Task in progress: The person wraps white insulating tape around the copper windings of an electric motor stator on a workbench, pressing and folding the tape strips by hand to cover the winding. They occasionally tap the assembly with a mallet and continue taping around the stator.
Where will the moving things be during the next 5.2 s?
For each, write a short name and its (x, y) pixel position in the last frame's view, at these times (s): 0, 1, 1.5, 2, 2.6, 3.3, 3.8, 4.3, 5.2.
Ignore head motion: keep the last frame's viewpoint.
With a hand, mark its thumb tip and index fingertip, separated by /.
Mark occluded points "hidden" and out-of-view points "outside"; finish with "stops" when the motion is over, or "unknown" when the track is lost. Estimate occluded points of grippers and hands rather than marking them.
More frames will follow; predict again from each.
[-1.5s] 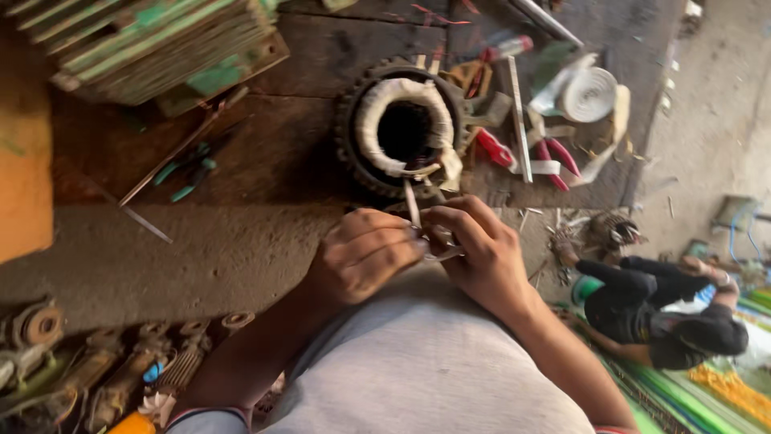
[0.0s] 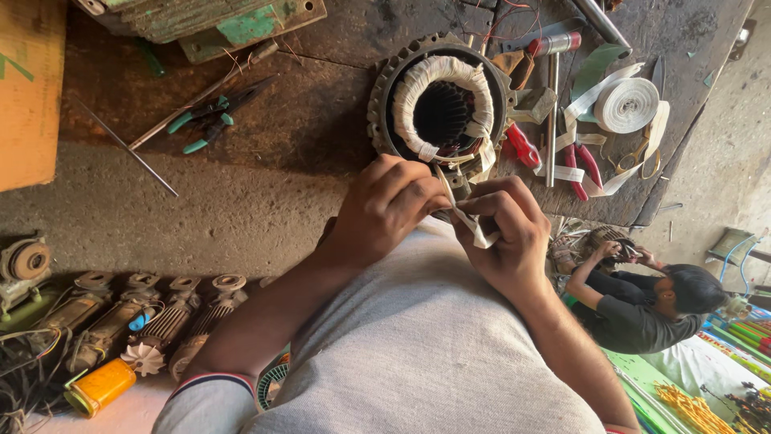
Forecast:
white insulating tape strip: (464, 217) (456, 214) (454, 220) (473, 181) (513, 215) (571, 209) (499, 176) (501, 166) (459, 172)
left hand: (445, 203)/(439, 185) (439, 197)/(435, 176) (430, 186)/(433, 175) (444, 163)/(441, 145) (445, 146)/(446, 146) (460, 149)/(449, 153) (454, 152)/(452, 146) (458, 160)/(449, 158) (449, 168)/(444, 171)
right hand: (454, 215)/(468, 208) (452, 203)/(451, 192) (449, 196)/(451, 185) (468, 153)/(476, 143) (558, 283)/(570, 266) (699, 245)/(711, 230) (576, 145)/(576, 111) (548, 135)/(544, 112) (461, 134)/(445, 118)

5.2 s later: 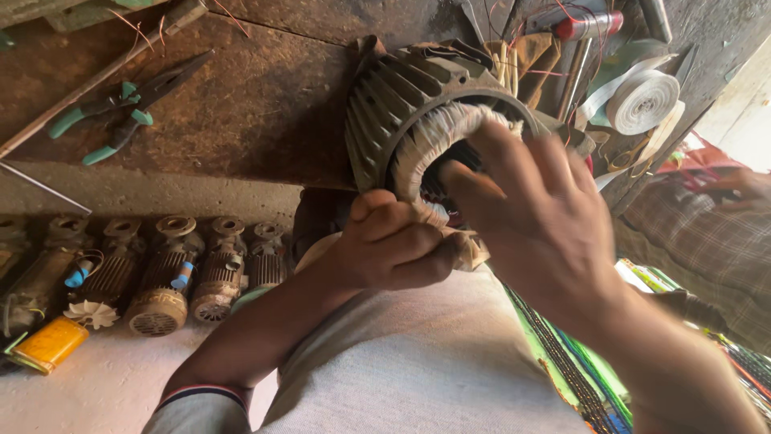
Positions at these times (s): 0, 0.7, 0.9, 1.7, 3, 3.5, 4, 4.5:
white insulating tape strip: (470, 250) (490, 196) (505, 188) (498, 300) (526, 349) (537, 414) (532, 294) (617, 294)
left hand: (456, 238)/(452, 248) (473, 217)/(466, 212) (487, 214)/(462, 216) (520, 231)/(500, 220) (526, 395)/(503, 393) outside (637, 328)/(582, 321) (662, 346)/(651, 322)
right hand: (476, 197)/(458, 175) (527, 206)/(538, 187) (482, 244)/(504, 240) outside (504, 325)/(509, 314) (545, 304)/(565, 273) (649, 296)/(660, 293) (679, 271)/(680, 267)

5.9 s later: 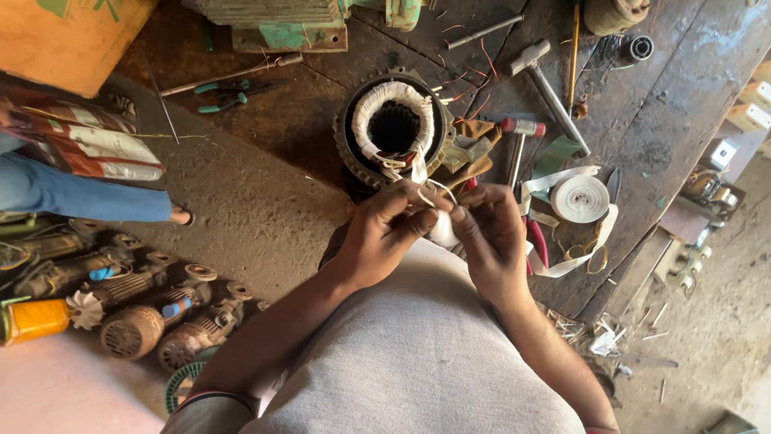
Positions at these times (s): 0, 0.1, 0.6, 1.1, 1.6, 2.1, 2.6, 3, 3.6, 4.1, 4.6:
white insulating tape strip: (441, 224) (423, 216) (387, 236) (400, 246) (375, 188) (375, 191) (385, 162) (404, 184) (405, 178) (386, 175) (390, 179)
thin white wire threading needle: (438, 189) (426, 186) (426, 220) (425, 254) (368, 242) (365, 231) (404, 164) (424, 149) (395, 133) (392, 147) hidden
left hand: (435, 213)/(441, 206) (424, 205)/(429, 204) (380, 173)/(389, 194) (385, 249)/(389, 235) (362, 222)/(370, 211) (367, 185)/(367, 174) (385, 165)/(381, 136) (393, 169)/(384, 157) (397, 182)/(382, 166) (383, 175)/(371, 170) (385, 174)/(378, 162)
right hand: (456, 215)/(463, 199) (441, 218)/(455, 194) (410, 252)/(413, 229) (477, 265)/(464, 260) (381, 211)/(378, 185) (381, 199)/(381, 183) (403, 164)/(409, 152) (445, 160)/(448, 147) (428, 143)/(423, 126) (412, 158)/(405, 139) (401, 155)/(398, 157)

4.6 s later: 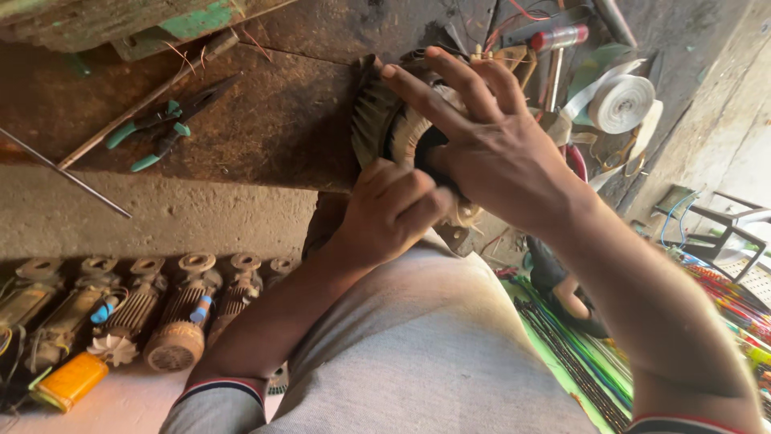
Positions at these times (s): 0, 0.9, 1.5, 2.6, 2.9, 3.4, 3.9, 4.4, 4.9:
white insulating tape strip: (465, 215) (480, 174) (483, 224) (464, 248) (470, 292) (443, 236) (434, 220) stops
red-tipped mallet with metal handle: (555, 69) (555, 69) (555, 69) (555, 69) (555, 69) (555, 69) (585, 59) (549, 206) (503, 139)
left hand: (451, 204)/(443, 197) (472, 170)/(456, 156) (487, 182)/(469, 142) (509, 196)/(466, 201) (501, 206)/(463, 191) (408, 227)/(427, 243) (382, 193)/(400, 237) (393, 198)/(407, 225) (398, 202)/(402, 237)
right hand: (456, 162)/(454, 167) (481, 213)/(494, 213) (506, 256)/(520, 237) (446, 282)/(454, 276) (454, 348)/(469, 333) (565, 325)/(518, 292) (589, 120)/(601, 80) (584, 257)/(564, 236) (575, 195)/(548, 164)

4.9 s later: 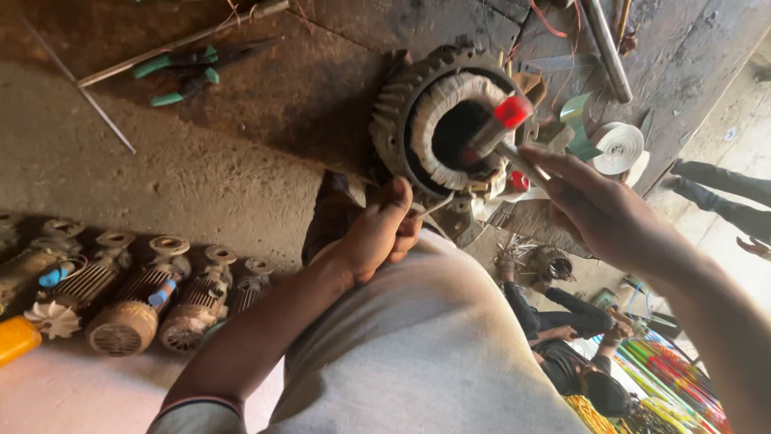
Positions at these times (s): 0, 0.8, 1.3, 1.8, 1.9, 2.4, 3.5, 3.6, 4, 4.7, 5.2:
white insulating tape strip: (434, 206) (432, 204) (425, 240) (422, 272) (423, 275) (428, 272) (433, 306) (434, 309) (442, 317) (502, 283) (511, 235)
red-tipped mallet with metal handle: (508, 147) (615, 98) (565, 131) (567, 139) stops
thin white wire threading needle: hidden hidden hidden hidden hidden hidden hidden hidden hidden (482, 307) (527, 232)
left hand: (405, 180)/(403, 216) (398, 179)/(403, 213) (393, 260)/(409, 256) (411, 301)/(415, 261) (411, 301)/(412, 258) (415, 303)/(412, 292) (406, 363)/(421, 366) (413, 374)/(426, 378) (434, 377)/(434, 368) (437, 278)/(433, 268) (468, 211)/(471, 205)
right hand: (571, 192)/(550, 162) (612, 158)/(622, 113) (575, 170)/(594, 139) (445, 291)/(438, 280) (443, 299)/(436, 288) (438, 295)/(437, 286) (439, 346)/(428, 339) (441, 348)/(432, 342) (487, 367)/(488, 349) (543, 335)/(531, 317) (536, 285)/(568, 254)

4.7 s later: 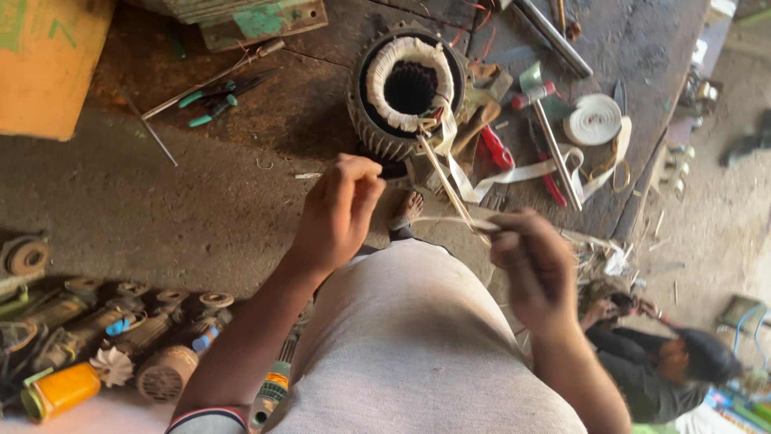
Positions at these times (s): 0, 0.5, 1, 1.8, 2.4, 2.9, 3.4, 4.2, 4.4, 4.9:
white insulating tape strip: (453, 193) (459, 158) (435, 162) (428, 147) (446, 140) (451, 107) (469, 121) (453, 116) (452, 119) (441, 132)
thin white wire threading needle: (440, 219) (473, 152) (436, 167) (427, 162) (456, 136) (423, 84) (465, 81) (442, 101) (430, 96) hidden
left hand: (395, 198)/(387, 184) (428, 155)/(424, 144) (424, 174)/(431, 161) (421, 152)/(419, 145) (428, 147)/(426, 137) (438, 122)/(422, 105) (433, 121)/(430, 108) (429, 125)/(425, 135) (430, 127)/(427, 139) (436, 134)/(424, 122)
right hand: (501, 236)/(487, 222) (485, 191)/(503, 153) (443, 173)/(439, 152) (441, 169)/(440, 153) (447, 140)/(450, 127) (452, 111)/(460, 84) (519, 91)/(505, 74) (484, 98)/(469, 84) (458, 97)/(446, 82) (426, 111)/(424, 114)

